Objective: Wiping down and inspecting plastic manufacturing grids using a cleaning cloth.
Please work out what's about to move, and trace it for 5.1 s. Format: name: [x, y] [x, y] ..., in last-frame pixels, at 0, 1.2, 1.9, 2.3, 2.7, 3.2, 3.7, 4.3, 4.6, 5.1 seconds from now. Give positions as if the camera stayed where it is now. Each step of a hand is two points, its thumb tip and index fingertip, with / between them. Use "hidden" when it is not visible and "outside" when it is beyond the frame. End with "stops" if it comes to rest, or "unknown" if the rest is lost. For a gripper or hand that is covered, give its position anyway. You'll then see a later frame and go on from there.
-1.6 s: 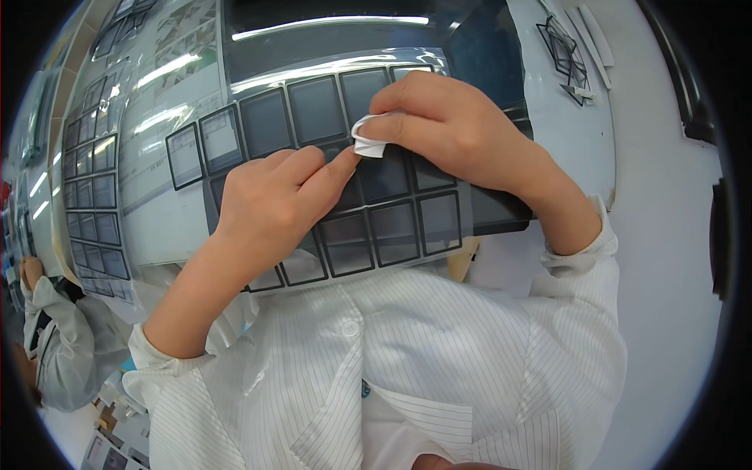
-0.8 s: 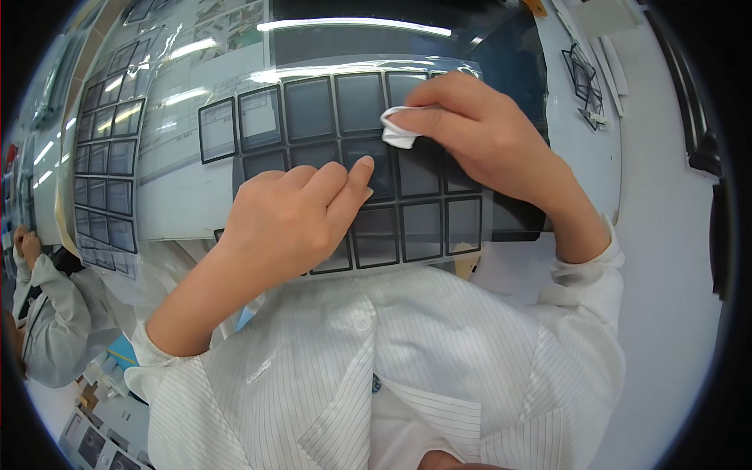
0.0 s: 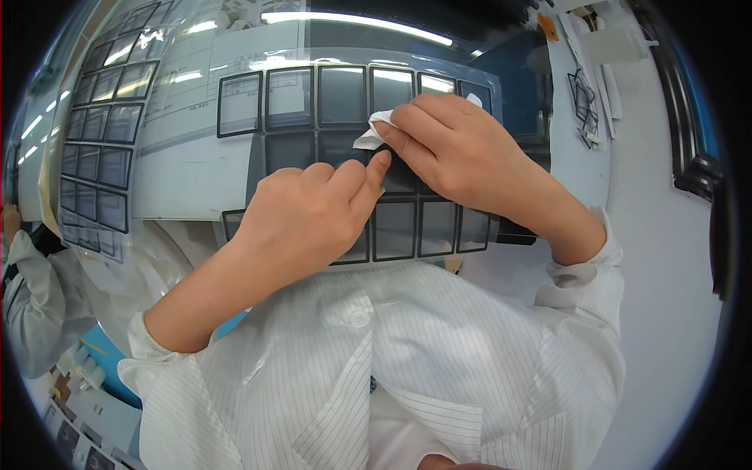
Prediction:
white cleaning cloth: [376, 130] [491, 167] [330, 154] [430, 175] [634, 155] [551, 124] [558, 112] [623, 146] [617, 83] [534, 47]
clear sheet with black grid frames: [362, 164] [362, 164] [362, 164] [362, 164] [362, 164] [366, 153] [390, 152] [531, 199] [538, 197] [508, 211]
left hand: [357, 189]/[377, 161] [374, 221]/[395, 191] [325, 198]/[330, 174] [288, 163]/[280, 127] [172, 204]/[179, 242] [199, 208]/[214, 239] [208, 222]/[232, 241] [434, 197]/[389, 222] [448, 181]/[410, 197] [294, 196]/[286, 230]
right hand: [413, 155]/[390, 130] [461, 149]/[479, 147] [379, 163]/[344, 151] [468, 188]/[423, 172] [637, 151]/[660, 141] [524, 116]/[528, 102] [515, 99]/[517, 87] [614, 137]/[613, 136] [595, 59]/[590, 53] [525, 48]/[520, 14]

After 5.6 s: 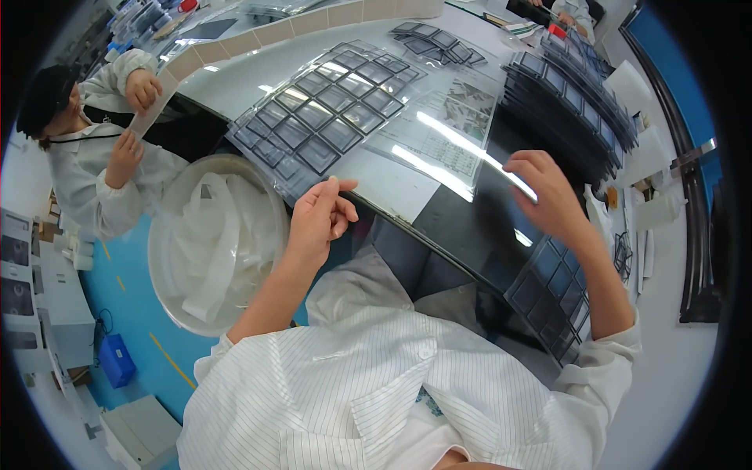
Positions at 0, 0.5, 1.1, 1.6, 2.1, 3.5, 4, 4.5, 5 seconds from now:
white cleaning cloth: [597, 214] [597, 214] [597, 214] [597, 214] [597, 214] [597, 214] [591, 207] [510, 163] hidden
clear sheet with black grid frames: [329, 108] [327, 108] [368, 68] [374, 177] [416, 206] [435, 226] [441, 226] [444, 227] [452, 230]
single black-framed clear panel: hidden hidden hidden [378, 121] [439, 142] [469, 189] [473, 191] [482, 190] [486, 195]
left hand: [333, 178]/[354, 189] [408, 247]/[410, 261] [312, 177]/[350, 152] [338, 216]/[332, 173] [328, 201]/[343, 205] [365, 186]/[367, 216] [365, 194]/[371, 227] [369, 219]/[369, 248] [360, 213]/[369, 251]
right hand: [518, 189]/[511, 172] [338, 176]/[335, 170] [395, 57]/[395, 53] [440, 112]/[455, 84] [509, 133]/[514, 148] [560, 206]/[553, 205] [597, 217]/[605, 210] [494, 171]/[503, 163] [402, 323]/[419, 317]

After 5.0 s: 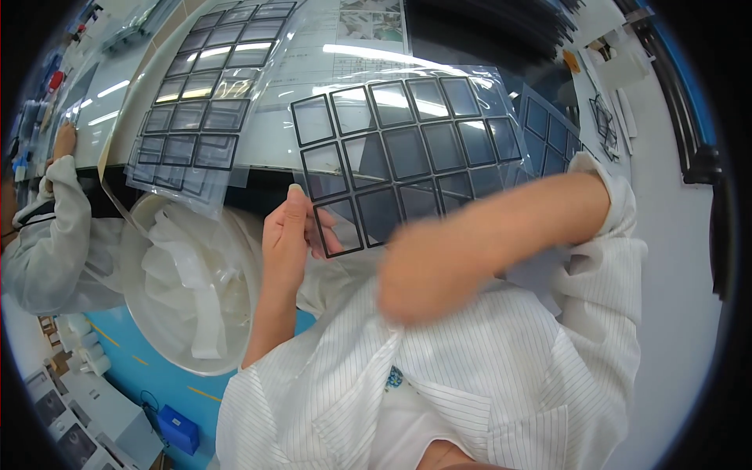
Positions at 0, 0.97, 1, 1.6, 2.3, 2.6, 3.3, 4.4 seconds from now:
white cleaning cloth: hidden hidden hidden hidden hidden [596, 96] [596, 114] [587, 109]
left hand: [291, 188]/[324, 221] [297, 185]/[331, 216] [295, 184]/[329, 215] [278, 179]/[315, 226] [282, 167]/[307, 209] [277, 130]/[299, 165] [285, 142]/[300, 167] [286, 154]/[304, 187]
right hand: [397, 286]/[412, 269] [408, 333]/[426, 305] [391, 304]/[405, 275] [354, 250]/[350, 234] [475, 259]/[496, 250] [585, 107]/[595, 101] [494, 76]/[493, 59] [577, 98]/[589, 100]

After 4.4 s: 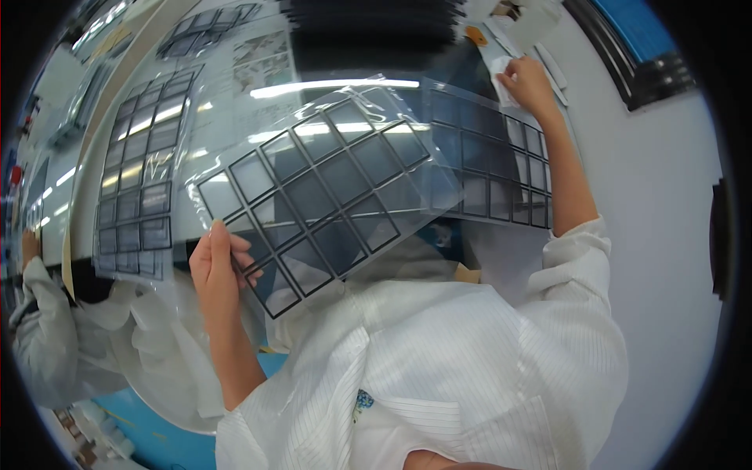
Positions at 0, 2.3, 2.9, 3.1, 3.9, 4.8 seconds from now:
white cleaning cloth: [505, 80] [327, 131] [387, 121] [384, 120] [408, 95] [406, 95]
single black-framed clear panel: [317, 136] [317, 140] [317, 140] [315, 139] [318, 130] [353, 113]
left hand: [215, 222]/[240, 246] [218, 225]/[244, 248] [222, 223]/[245, 247] [221, 224]/[242, 249] [224, 234]/[242, 249] [333, 107]/[327, 127]
right hand: [495, 73]/[509, 70] [326, 139]/[327, 130] [385, 109]/[383, 110] [366, 94]/[357, 91] [362, 78]/[367, 48] [365, 90]/[374, 89]

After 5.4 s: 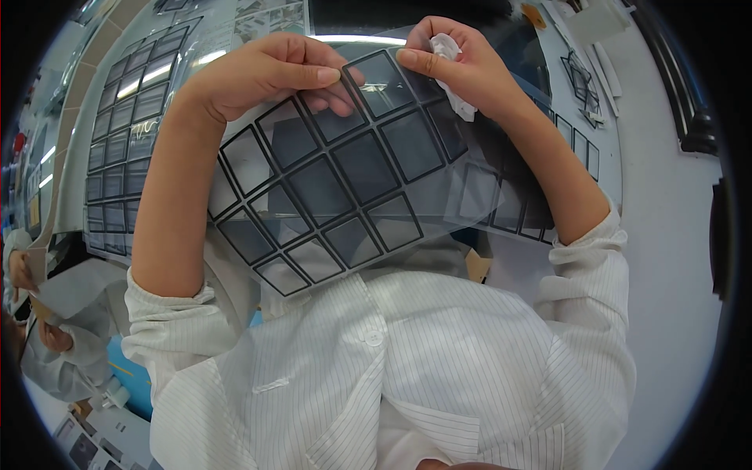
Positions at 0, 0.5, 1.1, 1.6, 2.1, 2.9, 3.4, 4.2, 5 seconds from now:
white cleaning cloth: [452, 74] [451, 75] [452, 76] [452, 75] [460, 73] [434, 64] [441, 60] [444, 60] [459, 66]
clear sheet with black grid frames: [344, 176] [348, 181] [348, 183] [348, 183] [343, 185] [337, 206] [348, 199] [351, 203] [351, 184]
single black-framed clear panel: [378, 82] [383, 85] [381, 87] [386, 88] [386, 90] [360, 119] [364, 109] [375, 108] [404, 38]
left hand: [344, 72]/[348, 84] [343, 70]/[351, 78] [356, 101]/[348, 89] [353, 80]/[352, 81] [349, 72]/[328, 102] [329, 132]/[340, 122] [347, 113]/[341, 112] [352, 102]/[346, 112] [313, 150]/[331, 113]
right hand: [398, 59]/[410, 59] [398, 63]/[414, 63] [399, 64]/[417, 66] [398, 65]/[417, 65] [408, 61]/[429, 62] [386, 82]/[406, 92] [394, 73]/[416, 82] [398, 74]/[413, 80] [422, 44]/[417, 25]

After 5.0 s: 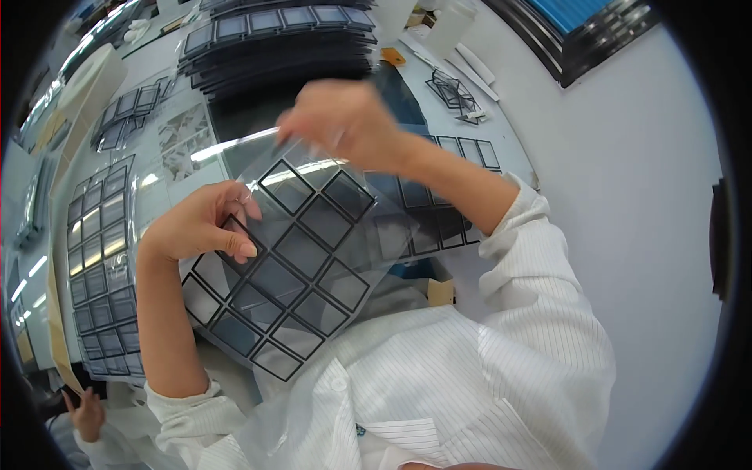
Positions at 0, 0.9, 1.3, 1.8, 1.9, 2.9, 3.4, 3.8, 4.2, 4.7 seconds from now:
white cleaning cloth: [329, 147] [367, 146] [375, 152] [399, 167] [402, 169] [396, 192] [390, 203] [381, 202] [387, 203] [381, 179]
clear sheet with black grid frames: [288, 268] [289, 264] [294, 255] [288, 255] [288, 253] [284, 244] [284, 244] [279, 248] [280, 246] [279, 265]
left hand: [251, 252]/[254, 218] [253, 244]/[270, 190] [249, 225]/[252, 199] [240, 212]/[243, 196] [236, 213]/[239, 196] [324, 131]/[300, 139] [305, 127]/[293, 139] [302, 134]/[288, 145] [301, 132]/[282, 148] [317, 132]/[276, 134]
right hand: [297, 143]/[290, 128] [317, 130]/[321, 134] [320, 136]/[344, 150] [361, 187]/[361, 182] [361, 184]/[363, 182] [347, 186]/[351, 190] [348, 214]/[342, 205] [337, 212]/[336, 204] [340, 210]/[345, 204] [324, 169]/[328, 168]

